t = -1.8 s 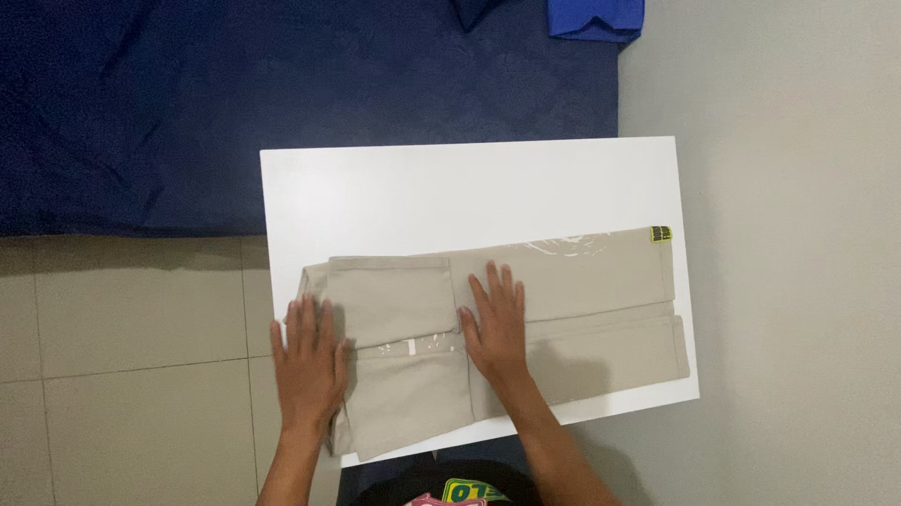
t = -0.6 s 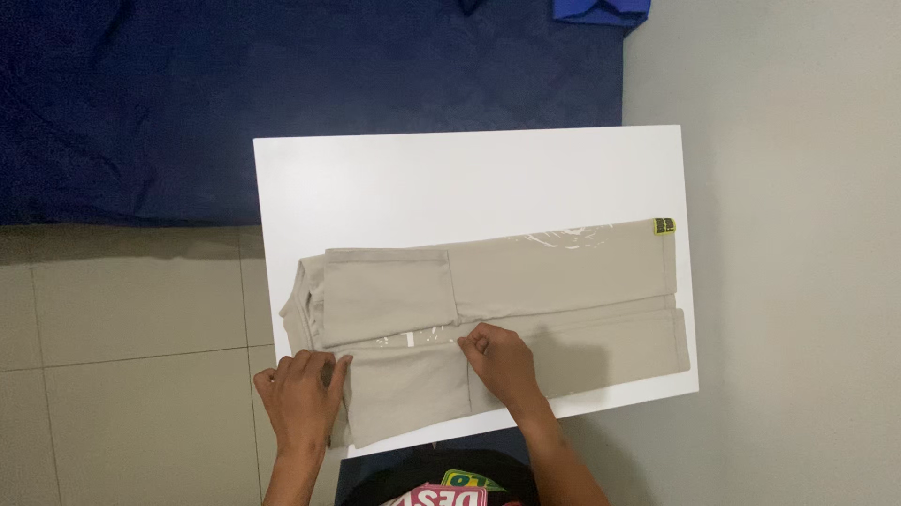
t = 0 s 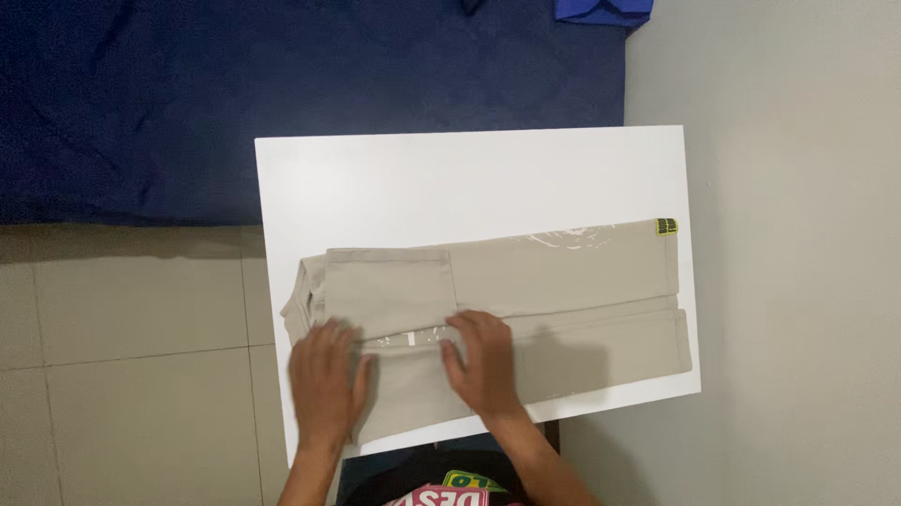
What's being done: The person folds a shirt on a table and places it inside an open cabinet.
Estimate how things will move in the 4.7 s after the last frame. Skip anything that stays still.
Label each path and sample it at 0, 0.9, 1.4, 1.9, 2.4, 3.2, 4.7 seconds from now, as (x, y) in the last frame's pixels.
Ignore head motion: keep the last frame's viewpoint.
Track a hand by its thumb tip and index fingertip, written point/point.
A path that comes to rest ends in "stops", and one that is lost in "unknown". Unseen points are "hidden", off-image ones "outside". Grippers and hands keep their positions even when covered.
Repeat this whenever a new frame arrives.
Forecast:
beige T-shirt with white print: (487, 330) (487, 334) (484, 331) (473, 335) (460, 342) (465, 335) (453, 349)
left hand: (371, 357)/(351, 326) (337, 354)/(334, 338) (320, 366)/(333, 347) (400, 352)/(387, 312) (384, 353)/(372, 314) (371, 339)/(366, 332) (434, 293)/(416, 254)
right hand: (444, 339)/(451, 321) (456, 328)/(452, 310) (459, 332)/(453, 320) (472, 340)/(476, 302) (522, 338)/(526, 303) (625, 321)/(625, 315) (458, 302)/(464, 260)

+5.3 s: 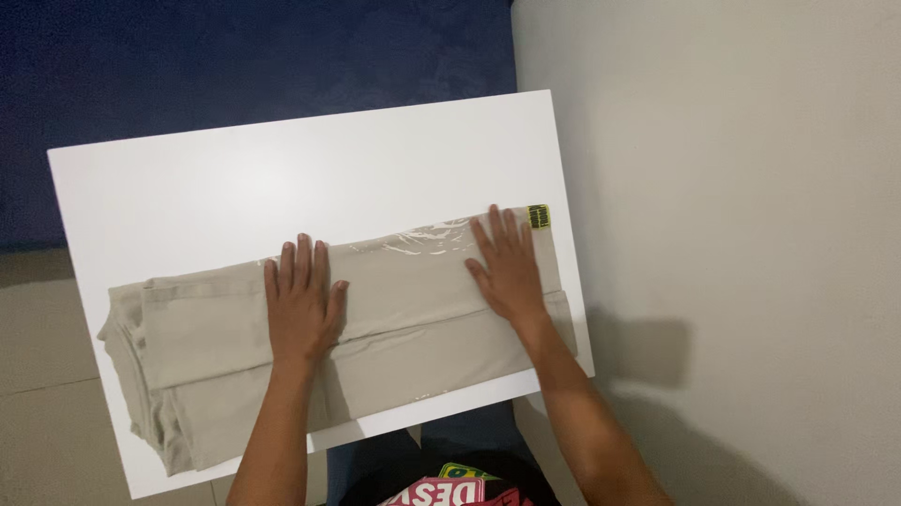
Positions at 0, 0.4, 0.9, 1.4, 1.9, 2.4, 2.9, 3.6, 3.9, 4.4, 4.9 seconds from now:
beige T-shirt with white print: (345, 337) (345, 337) (345, 337) (345, 337) (345, 337) (345, 337) (345, 337) (368, 361) (369, 366) (365, 364) (415, 378)
left hand: (344, 283)/(320, 243) (309, 301)/(298, 266) (286, 375)/(257, 346) (256, 378)/(217, 355) (302, 358)/(279, 321) (231, 392)/(194, 374) (250, 348)/(218, 324) (248, 308)/(241, 315) (247, 306)/(241, 313) (283, 325)/(275, 289) (257, 365)/(227, 332)
right hand: (466, 259)/(474, 218) (516, 266)/(526, 228) (438, 366)/(436, 326) (539, 330)/(545, 293) (365, 356)/(361, 306) (348, 354)/(339, 314) (332, 342)/(329, 300) (357, 289)/(361, 290) (353, 282)/(359, 284) (299, 340)/(290, 299) (386, 343)/(384, 300)

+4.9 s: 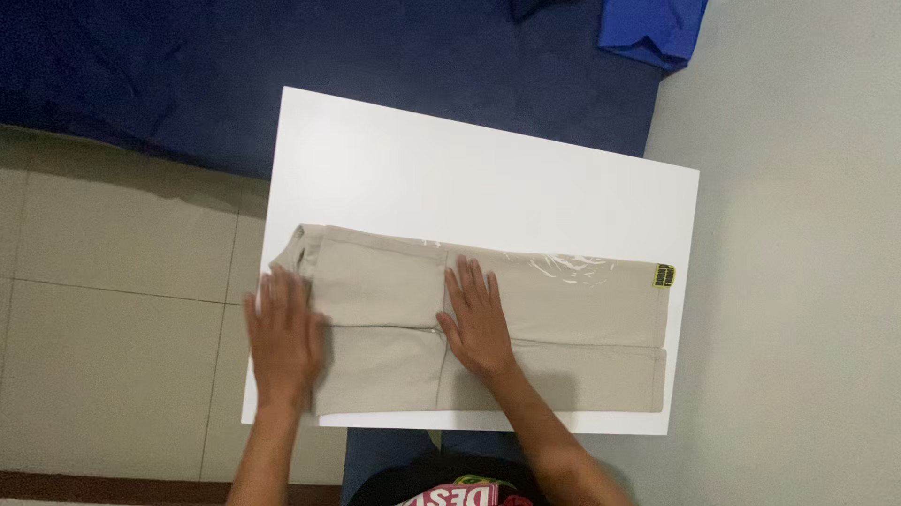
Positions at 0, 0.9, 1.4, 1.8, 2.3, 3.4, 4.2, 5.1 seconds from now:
beige T-shirt with white print: (466, 329) (466, 329) (466, 329) (466, 329) (436, 351) (468, 345) (529, 358) (498, 350)
left hand: (315, 312)/(292, 275) (438, 364)/(446, 322) (470, 352)/(478, 318) (569, 330)/(587, 298) (578, 279)/(605, 264) (593, 294)/(600, 295) (586, 289)/(601, 293) (580, 314)/(562, 264)
right hand: (438, 315)/(443, 273) (484, 331)/(488, 292) (555, 356)/(576, 319) (559, 362)/(591, 336) (561, 388)/(588, 371) (584, 378)/(597, 377) (595, 406)/(599, 395) (578, 418)/(575, 396)

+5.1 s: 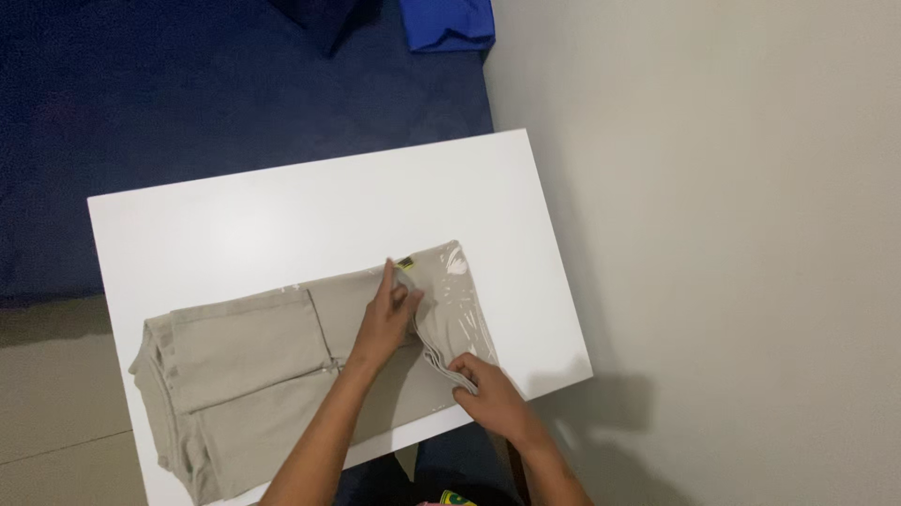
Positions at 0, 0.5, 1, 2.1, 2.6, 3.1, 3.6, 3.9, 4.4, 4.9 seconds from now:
beige T-shirt with white print: (317, 370) (321, 367) (319, 369) (320, 371) (347, 387) (292, 361) (297, 367) (295, 373) (298, 368) (304, 351)
left hand: (422, 292)/(391, 255) (419, 325)/(388, 303) (429, 338)/(378, 308) (426, 371)/(414, 360) (469, 413)/(462, 377) (484, 419)/(483, 388) (484, 417)/(484, 390) (478, 410)/(474, 383) (400, 403)/(355, 377) (396, 394)/(355, 363)
right hand: (455, 388)/(451, 368) (455, 402)/(450, 384) (448, 349)/(440, 331) (429, 268)/(422, 264) (463, 358)/(448, 324) (412, 349)/(386, 312) (403, 309)/(383, 274) (401, 328)/(383, 285) (408, 317)/(389, 281) (420, 315)/(403, 276)

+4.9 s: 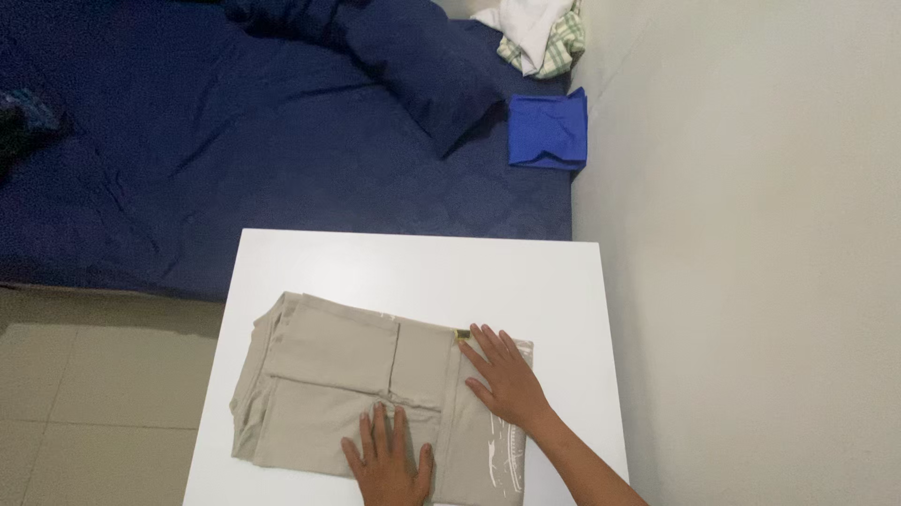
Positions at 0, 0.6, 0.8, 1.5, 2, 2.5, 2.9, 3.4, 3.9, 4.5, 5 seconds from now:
beige T-shirt with white print: (383, 396) (387, 398) (383, 415) (386, 404) (390, 377) (394, 364) (393, 361) (404, 354) (401, 357) (390, 361) (383, 371)
left hand: (426, 447)/(399, 407) (440, 461)/(419, 417) (409, 450)/(384, 411) (317, 386)/(299, 348) (312, 354)/(297, 319) (317, 344)/(299, 310) (316, 360)/(313, 330) (325, 366)/(316, 343) (317, 364)/(311, 331) (307, 367)/(299, 335) (325, 378)/(323, 338)
right hand: (467, 381)/(461, 342) (450, 392)/(463, 341) (414, 427)/(421, 373) (305, 404)/(311, 350) (296, 363)/(304, 314) (361, 323)/(361, 285) (300, 364)/(295, 318) (299, 367)/(286, 325) (314, 332)/(325, 291) (369, 331)/(378, 297) (329, 357)/(337, 320)

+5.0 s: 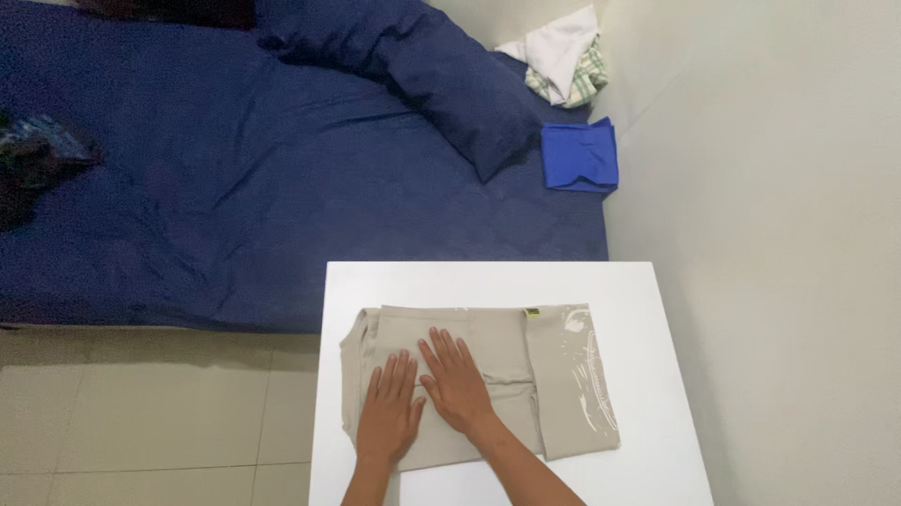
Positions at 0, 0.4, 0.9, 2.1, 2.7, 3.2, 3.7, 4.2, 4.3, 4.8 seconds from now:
beige T-shirt with white print: (477, 384) (483, 373) (498, 366) (499, 354) (498, 354) (498, 350) (501, 351) (505, 348) stops
left hand: (420, 399)/(410, 360) (410, 400)/(406, 365) (402, 355)/(387, 338) (413, 378)/(407, 382) (413, 373)/(402, 378) (413, 394)/(401, 395) (412, 374)/(398, 371) (404, 345)/(402, 337) (408, 347)/(401, 341) (412, 347)/(407, 356)
right hand: (423, 378)/(423, 340) (472, 365)/(469, 331) (493, 330)/(500, 310) (503, 367)/(510, 371) (502, 377)/(509, 386) (500, 407)/(515, 410) (495, 385)/(521, 381) (504, 317)/(510, 304) (500, 308)/(506, 302) (495, 287)/(500, 288)

